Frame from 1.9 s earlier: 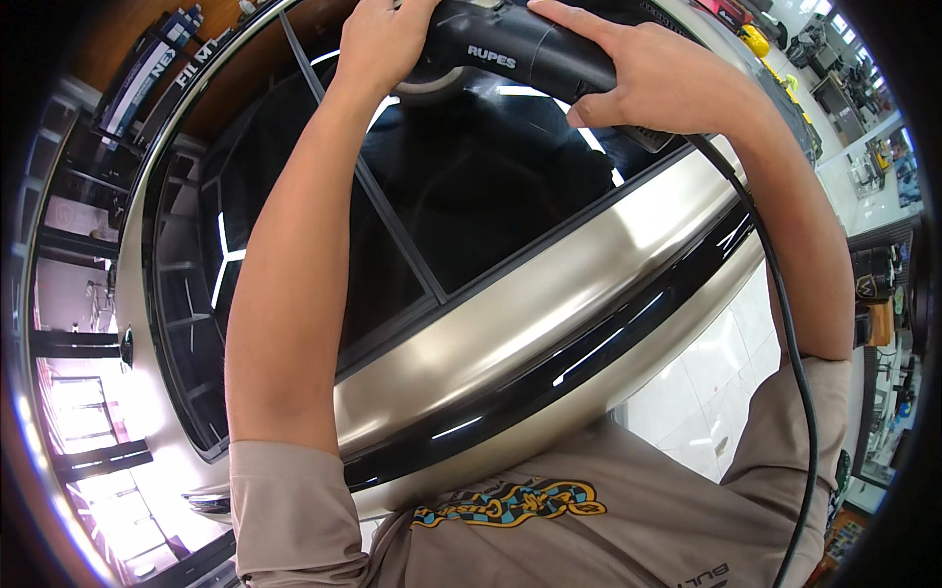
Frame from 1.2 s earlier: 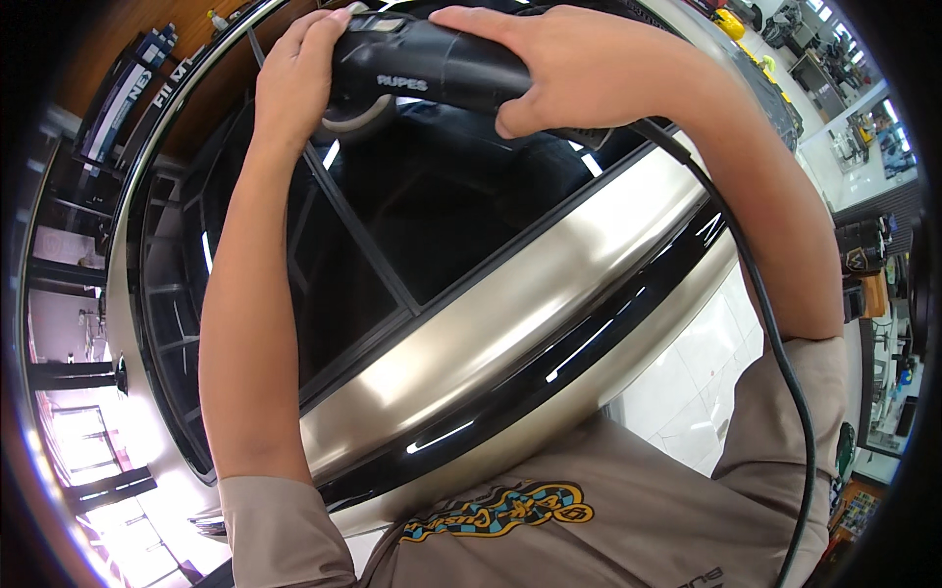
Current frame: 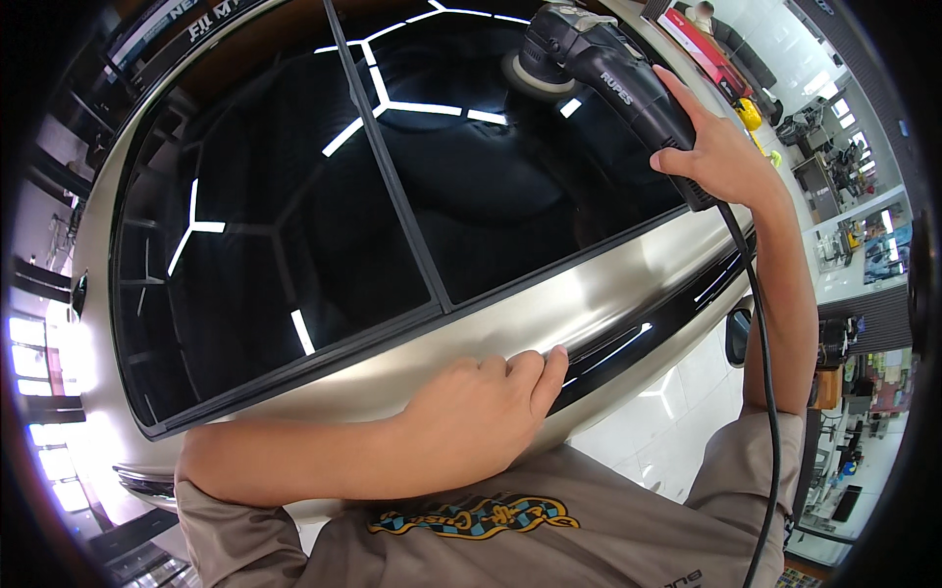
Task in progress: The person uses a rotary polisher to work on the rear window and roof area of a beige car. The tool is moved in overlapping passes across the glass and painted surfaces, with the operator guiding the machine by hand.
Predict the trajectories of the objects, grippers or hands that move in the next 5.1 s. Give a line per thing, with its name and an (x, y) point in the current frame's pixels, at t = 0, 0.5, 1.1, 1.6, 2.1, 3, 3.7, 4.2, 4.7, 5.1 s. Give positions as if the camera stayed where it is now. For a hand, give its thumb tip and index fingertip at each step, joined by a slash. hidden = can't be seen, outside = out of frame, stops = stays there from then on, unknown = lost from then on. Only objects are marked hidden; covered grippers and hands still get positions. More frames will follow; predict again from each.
black Rupes rotary polisher: (618, 84) (632, 84) (665, 86) (698, 75) (708, 84) (712, 95) (707, 92) (702, 93) (674, 88) (587, 86)
left hand: (520, 425)/(544, 359) (505, 431)/(534, 364) (501, 424)/(535, 367) (526, 438)/(561, 366) (516, 436)/(552, 370) (499, 446)/(529, 376) (506, 449)/(546, 370) (519, 446)/(547, 370) (602, 190)/(575, 124) (550, 3)/(534, 14)
right hand: (661, 162)/(658, 67) (668, 153)/(672, 72) (683, 147)/(696, 85) (713, 122)/(722, 75) (716, 120)/(728, 83) (713, 133)/(731, 94) (712, 135)/(727, 89) (713, 151)/(726, 96) (707, 170)/(708, 88) (651, 183)/(632, 68)

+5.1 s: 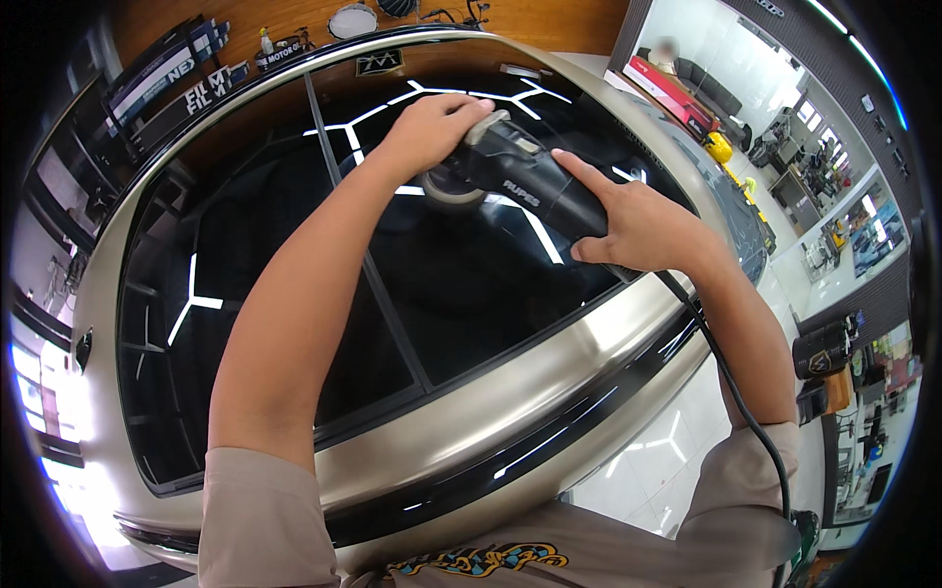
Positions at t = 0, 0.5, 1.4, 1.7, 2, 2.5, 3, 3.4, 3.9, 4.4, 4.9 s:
black Rupes rotary polisher: (525, 176) (467, 203) (494, 266) (491, 264) (493, 256) (531, 245) (563, 228) (558, 235) (570, 229) (622, 208) (619, 206)
left hand: (488, 106)/(480, 113) (398, 122)/(409, 130) (410, 172)/(421, 181) (404, 169)/(416, 175) (414, 161)/(424, 168) (466, 146)/(473, 150) (500, 140)/(503, 137) (485, 136)/(494, 142) (527, 139)/(529, 145) (553, 281)/(555, 254) (510, 473)/(556, 441)
right hand: (585, 254)/(562, 153) (536, 275)/(508, 173) (579, 336)/(533, 237) (575, 333)/(528, 239) (583, 324)/(534, 230) (616, 323)/(574, 219) (631, 310)/(603, 210) (622, 313)/(594, 215) (615, 303)/(604, 211) (650, 275)/(655, 191) (651, 276)/(656, 188)

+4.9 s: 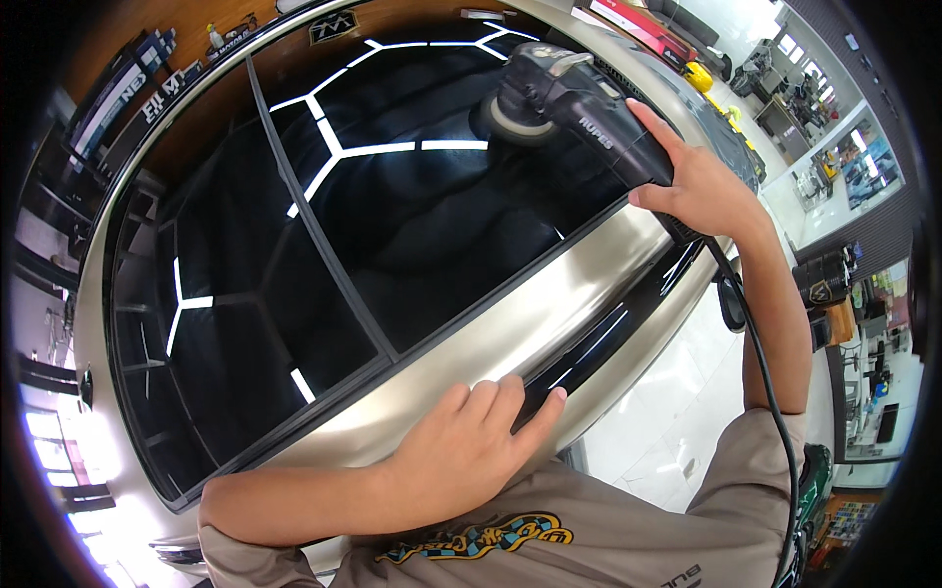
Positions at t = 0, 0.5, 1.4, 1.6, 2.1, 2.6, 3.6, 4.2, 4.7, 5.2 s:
black Rupes rotary polisher: (595, 123) (639, 99) (657, 96) (658, 94) (664, 97) (661, 98) (621, 96) (572, 146) (462, 181) (473, 246)
left hand: (506, 436)/(553, 396) (498, 438)/(547, 403) (493, 446)/(546, 406) (492, 444)/(546, 405) (492, 443)/(543, 400) (498, 444)/(551, 400) (558, 260)/(547, 179) (551, 74)/(530, 65) (394, 97)/(394, 95) (366, 153)/(378, 154)
right hand: (641, 198)/(634, 101) (661, 150)/(668, 88) (666, 129)/(676, 82) (667, 129)/(676, 81) (671, 135)/(683, 91) (670, 135)/(681, 88) (667, 172)/(660, 83) (620, 220)/(607, 118) (549, 255)/(502, 141) (585, 327)/(512, 198)

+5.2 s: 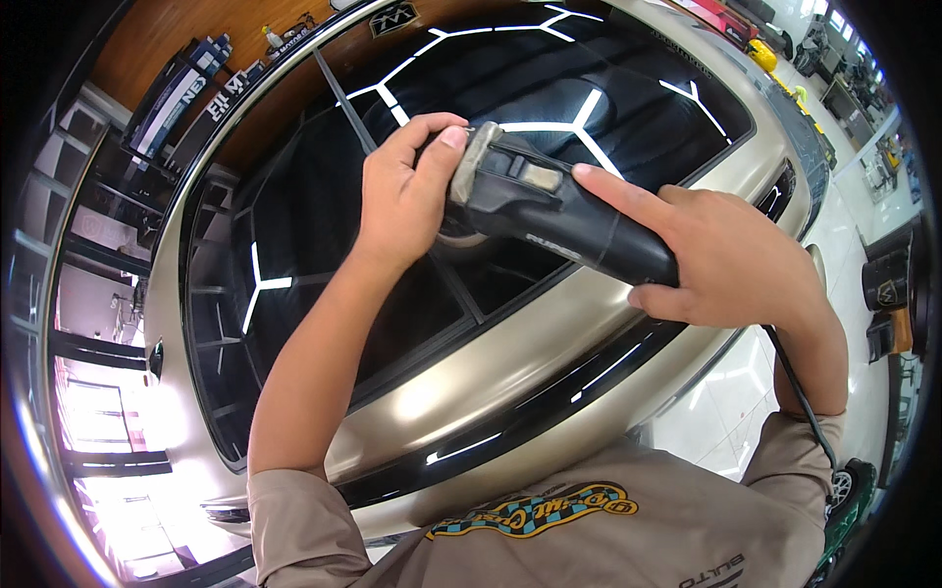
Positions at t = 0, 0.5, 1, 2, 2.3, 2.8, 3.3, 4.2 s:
black Rupes rotary polisher: (556, 216) (597, 282) (594, 293) (571, 258) (532, 211) (469, 95) (625, 201) (674, 243)
left hand: (454, 133)/(463, 134) (513, 209)/(507, 192) (501, 219)/(497, 202) (464, 166)/(474, 159) (425, 123)/(442, 123) (391, 46)/(409, 47) (547, 113)/(542, 111) (610, 147)/(600, 136)
right hand: (658, 295)/(590, 172) (704, 364)/(651, 254) (694, 372)/(642, 271) (681, 338)/(611, 226) (633, 275)/(562, 167) (549, 140)/(483, 53) (716, 297)/(670, 162) (739, 339)/(715, 211)

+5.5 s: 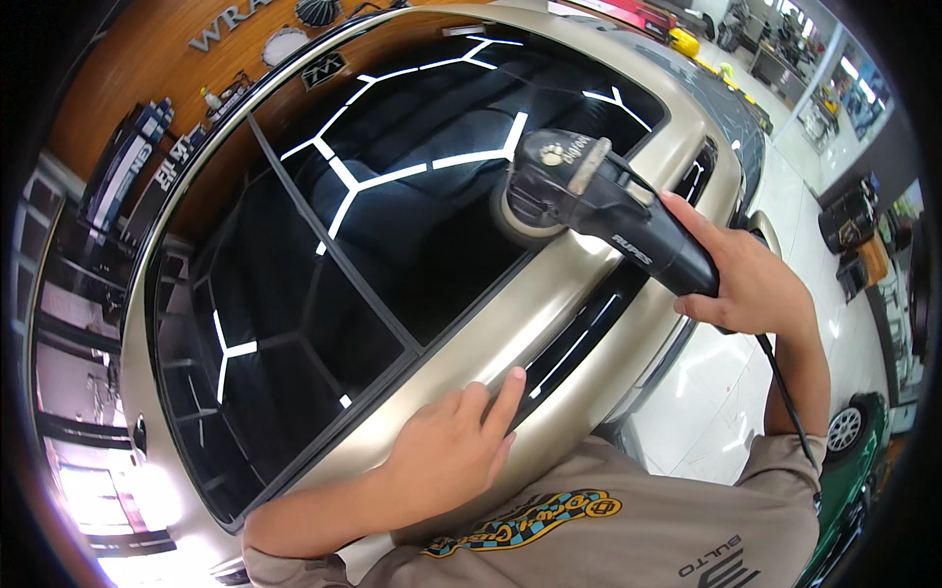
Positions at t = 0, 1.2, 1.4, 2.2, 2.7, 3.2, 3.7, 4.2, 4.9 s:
black Rupes rotary polisher: (626, 220) (666, 165) (671, 162) (690, 162) (693, 152) stops
left hand: (505, 445)/(516, 372) (510, 446)/(521, 372) (506, 449)/(517, 376) (499, 457)/(509, 397) (508, 459)/(521, 403) (512, 459)/(524, 401) (511, 456)/(524, 395) (512, 456)/(525, 395) (517, 460)/(537, 407)
right hand: (693, 304)/(665, 189) (713, 253)/(703, 151) (713, 243)/(708, 145) (705, 216)/(713, 150) (702, 196)/(711, 140) stops

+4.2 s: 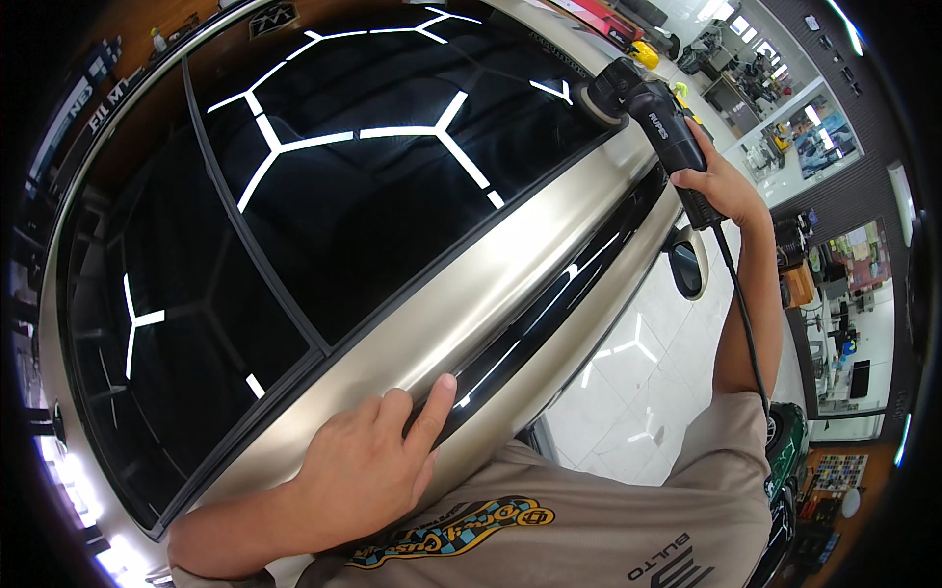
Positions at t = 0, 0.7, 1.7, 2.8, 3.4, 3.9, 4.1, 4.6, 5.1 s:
black Rupes rotary polisher: (659, 122) (655, 120) (639, 121) (624, 140) (541, 231) (619, 148) (565, 196) (494, 201) (628, 91)
left hand: (427, 462)/(445, 380) (434, 467)/(460, 397) (419, 481)/(447, 395) (404, 474)/(430, 397) (404, 466)/(426, 395) (401, 459)/(426, 396) (398, 459)/(420, 397) (408, 456)/(432, 386) (401, 455)/(429, 387)
right hand: (675, 177)/(684, 119) (668, 172)/(677, 117) (685, 225)/(681, 110) (673, 247)/(670, 127) (615, 339)/(602, 199) (654, 245)/(661, 141) (623, 312)/(618, 181) (576, 305)/(552, 156) (650, 144)/(657, 85)

